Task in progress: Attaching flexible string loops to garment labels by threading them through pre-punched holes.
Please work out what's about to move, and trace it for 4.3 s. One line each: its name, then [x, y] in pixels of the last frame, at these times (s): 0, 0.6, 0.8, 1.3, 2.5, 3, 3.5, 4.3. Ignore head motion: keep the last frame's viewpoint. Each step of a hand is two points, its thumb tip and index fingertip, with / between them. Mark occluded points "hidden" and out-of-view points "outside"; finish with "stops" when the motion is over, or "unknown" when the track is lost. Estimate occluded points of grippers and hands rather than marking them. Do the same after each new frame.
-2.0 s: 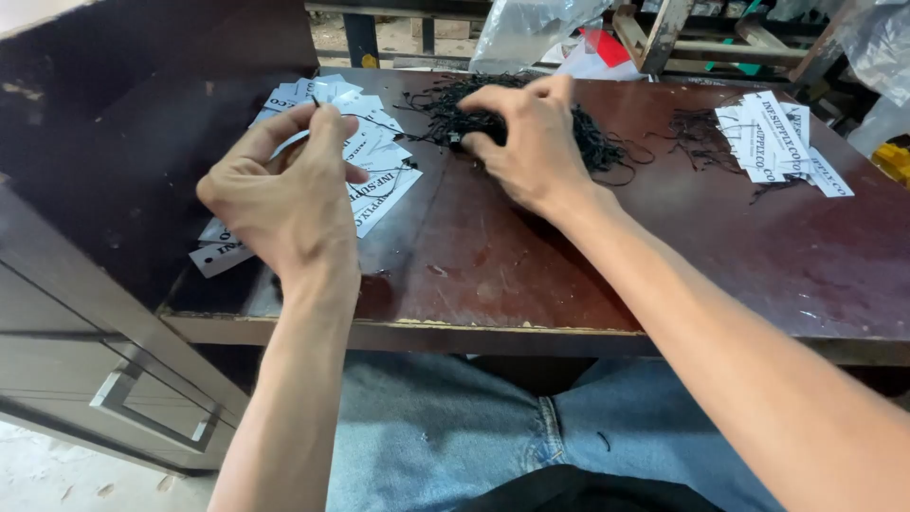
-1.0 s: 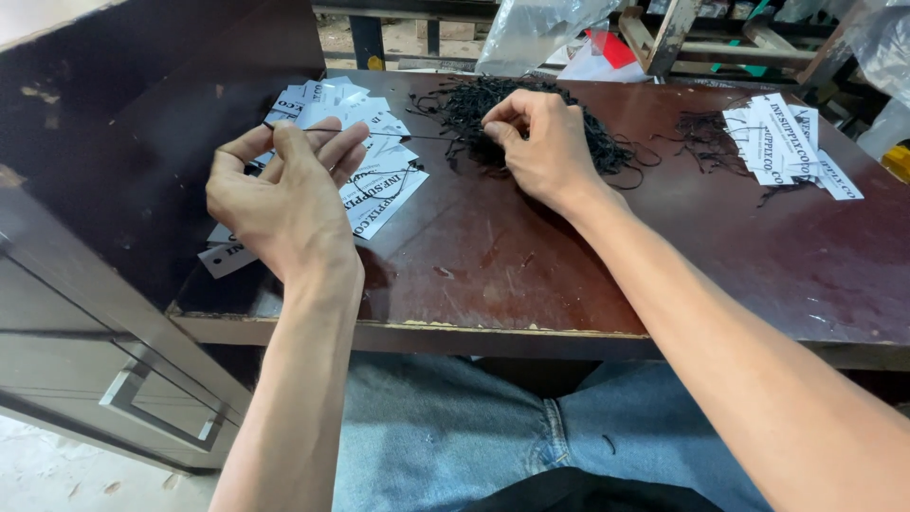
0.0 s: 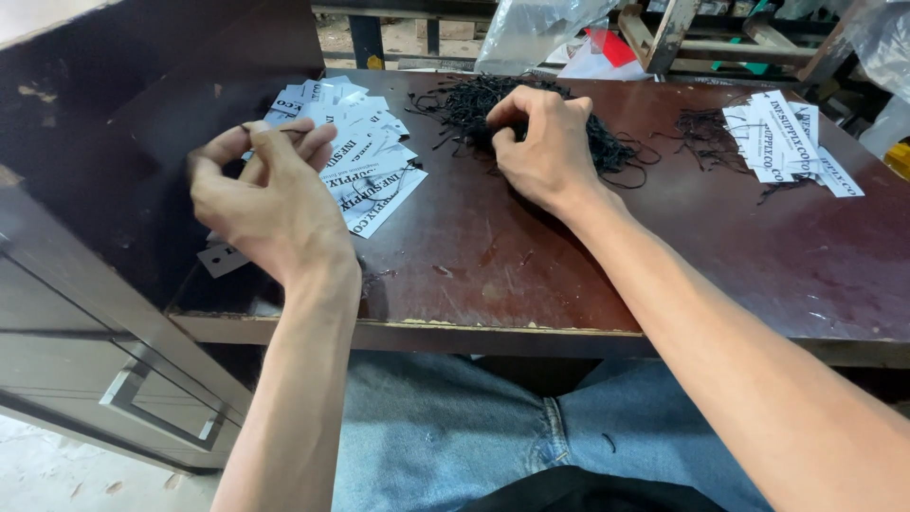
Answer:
black string loop: [367, 132] [417, 166] [432, 176] [467, 200] [494, 200] [533, 182] [542, 183] [533, 184]
left hand: [252, 128]/[256, 132] [481, 132]/[491, 151] [493, 136]/[488, 135] [386, 155]/[357, 125] [421, 171]/[387, 143] [426, 197]/[400, 171] [419, 195]/[380, 193] [380, 171]/[349, 154]
right hand: [509, 130]/[486, 129] [476, 123]/[477, 127] [513, 101]/[507, 103] [531, 136]/[534, 124] [522, 150]/[525, 138] [644, 105]/[645, 85] [594, 113]/[592, 107] [535, 141]/[535, 134]

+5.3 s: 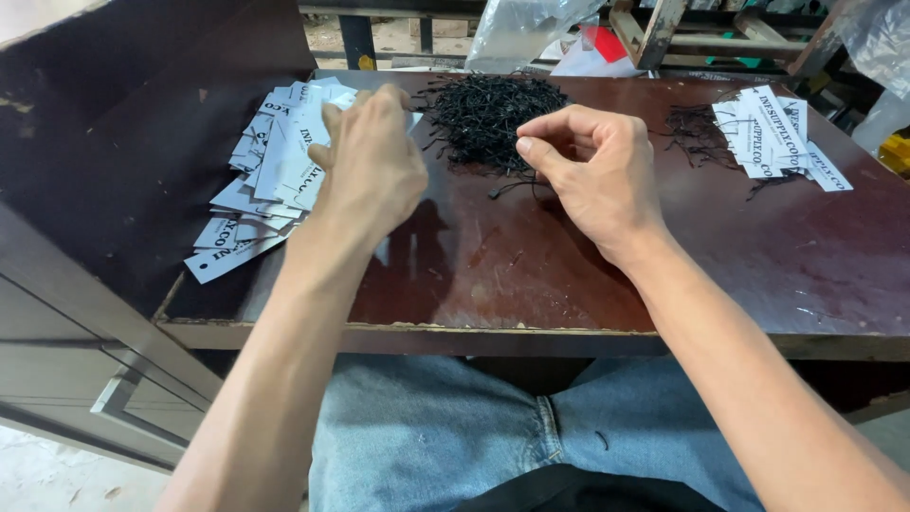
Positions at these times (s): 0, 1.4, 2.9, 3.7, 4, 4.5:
black string loop: [518, 183] [529, 192] [534, 186] [530, 182] [526, 178] [513, 143]
white printed garment label: [411, 122] [502, 139] hidden [475, 214] [495, 200] [510, 191]
left hand: [393, 153]/[409, 117] [496, 146]/[505, 150] [473, 167]/[489, 77] [516, 153]/[528, 143] [509, 154]/[521, 144] [492, 151]/[495, 145]
right hand: [516, 143]/[515, 137] [502, 154]/[521, 144] [512, 141]/[513, 132] [505, 152]/[511, 145] [518, 147]/[514, 145] [519, 141]/[519, 139]

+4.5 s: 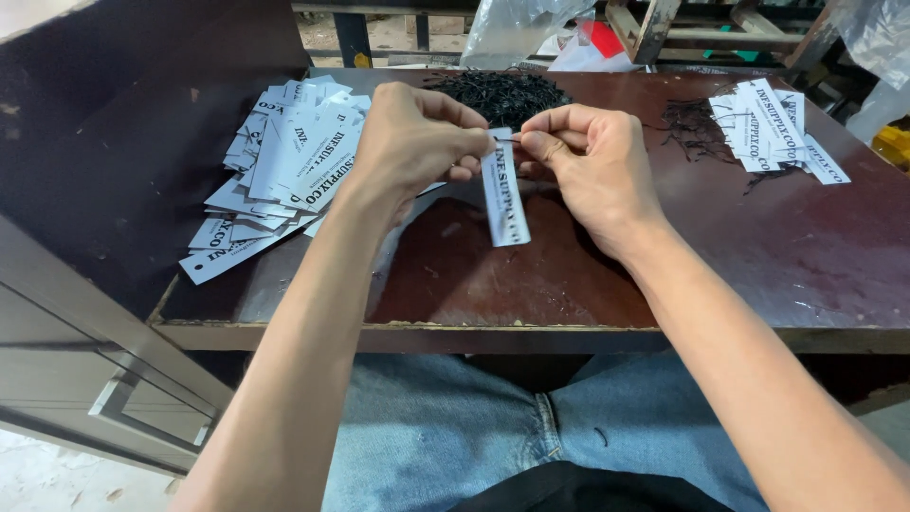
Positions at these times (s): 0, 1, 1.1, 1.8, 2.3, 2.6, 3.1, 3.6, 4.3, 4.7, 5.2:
black string loop: [509, 139] [413, 129] [418, 127] hidden hidden hidden hidden hidden hidden hidden hidden
white printed garment label: [505, 188] [459, 162] [458, 155] [587, 104] [798, 123] [775, 122] stops
white printed garment label: hidden [418, 186] [418, 186] [418, 186] [418, 186] [418, 186] [430, 187] [393, 201] [371, 166] [453, 152] [493, 173]
black string loop: hidden hidden hidden hidden hidden hidden hidden hidden [421, 205] [470, 201] hidden
left hand: [487, 147]/[490, 142] [419, 136]/[412, 131] [419, 132]/[409, 126] [453, 117]/[444, 119] [406, 137]/[422, 146] [392, 149]/[410, 157] [431, 185]/[423, 200] [424, 205]/[408, 174] [405, 129]/[386, 128] [475, 123]/[453, 101] [521, 149]/[510, 133]
right hand: [515, 138]/[515, 135] [609, 124]/[616, 114] [609, 142]/[609, 130] [622, 149]/[616, 142] [815, 124]/[816, 138] [758, 123]/[769, 126] [480, 137]/[480, 132] [396, 169]/[395, 168] [522, 133]/[533, 136] [582, 131]/[573, 118] [549, 155]/[516, 125]

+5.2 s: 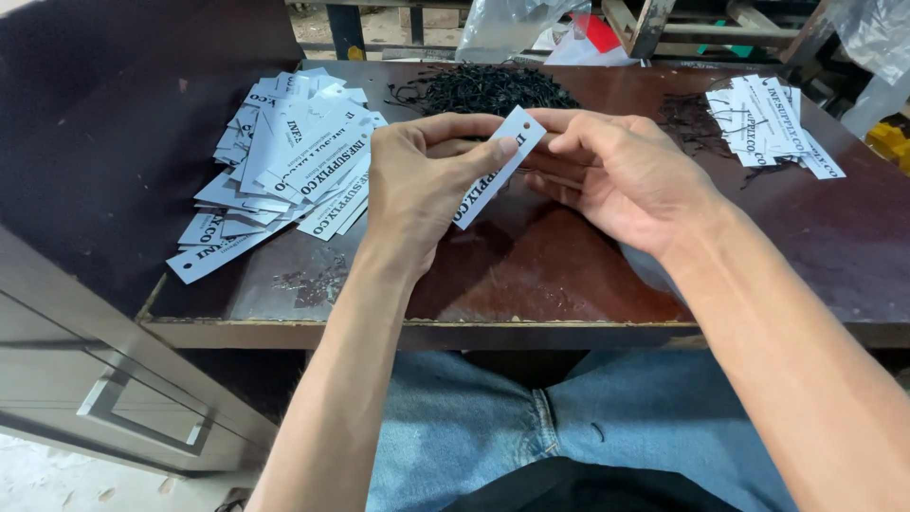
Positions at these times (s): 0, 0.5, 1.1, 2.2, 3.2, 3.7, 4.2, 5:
white printed garment label: [496, 166] [496, 167] [498, 174] [450, 150] [483, 139] [760, 77] [777, 127] [777, 127]
black string loop: hidden hidden [550, 174] [432, 104] [462, 96] hidden hidden hidden
left hand: [520, 144]/[509, 128] [516, 147]/[511, 135] [518, 154]/[513, 146] [435, 115]/[430, 124] [469, 105]/[460, 111] [461, 129]/[468, 139] [443, 133]/[455, 144] [445, 149]/[460, 160]
right hand: [548, 150]/[515, 120] [531, 141]/[514, 123] [518, 129]/[514, 133] [533, 138]/[529, 134] [517, 174]/[510, 165] [780, 106]/[782, 105] [760, 127]/[765, 117] [498, 143]/[500, 155]

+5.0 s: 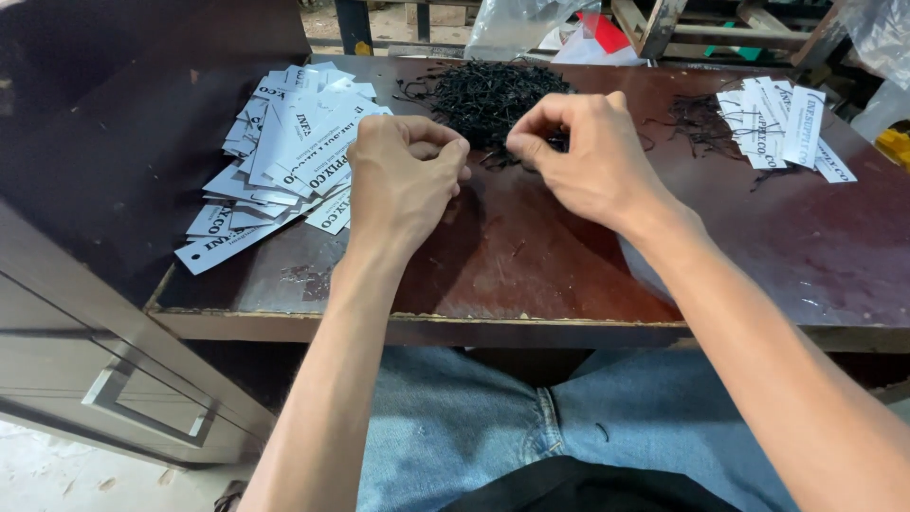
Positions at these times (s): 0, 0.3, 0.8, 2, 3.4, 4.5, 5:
black string loop: [500, 156] [522, 159] [517, 154] [545, 141] [485, 138] [552, 133] [602, 146]
left hand: [458, 143]/[472, 154] [513, 167]/[525, 125] [495, 151]/[497, 154] [444, 142]/[457, 136] [464, 130]/[479, 91] [423, 113]/[438, 117] [446, 106]/[451, 97]
right hand: [510, 138]/[512, 151] [506, 129]/[505, 137] [524, 131]/[537, 121] [604, 92]/[615, 78] [495, 138]/[503, 146] [639, 148]/[640, 146] [644, 140]/[649, 141]

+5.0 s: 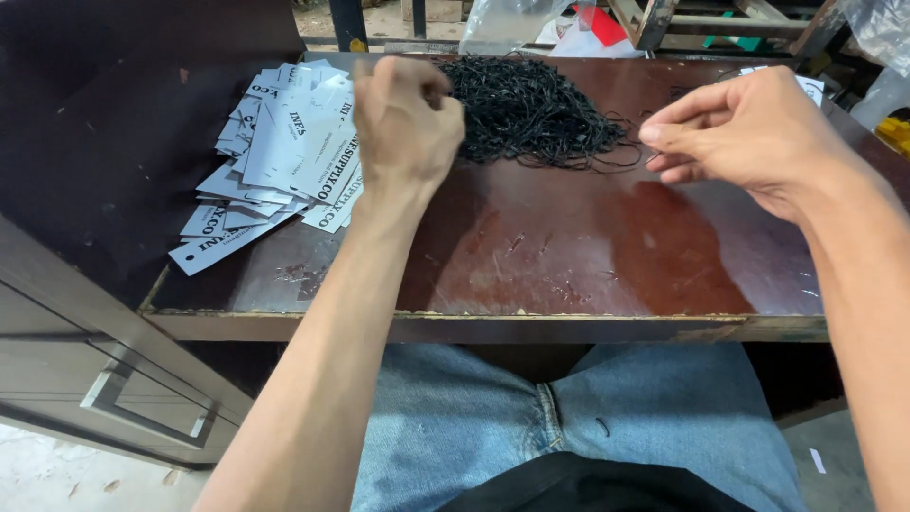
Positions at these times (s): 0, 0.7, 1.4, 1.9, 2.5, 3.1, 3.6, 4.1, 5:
black string loop: [597, 139] [602, 130] [524, 156] [505, 151] [516, 150] [511, 175] [506, 171] [515, 167] [488, 142]
left hand: [440, 102]/[444, 93] [511, 118]/[524, 127] [514, 146]/[506, 124] [483, 124]/[497, 110] [511, 136]/[510, 138] [471, 91]/[460, 113] [500, 101]/[501, 119] [461, 91]/[463, 102] [471, 117]/[479, 138]
right hand: [640, 133]/[645, 134] [642, 102]/[645, 95] [517, 133]/[521, 144] [509, 136]/[509, 143] [518, 129]/[517, 136] [517, 141]/[524, 134] [493, 145]/[490, 133] [546, 119]/[546, 122] [507, 161]/[491, 129]

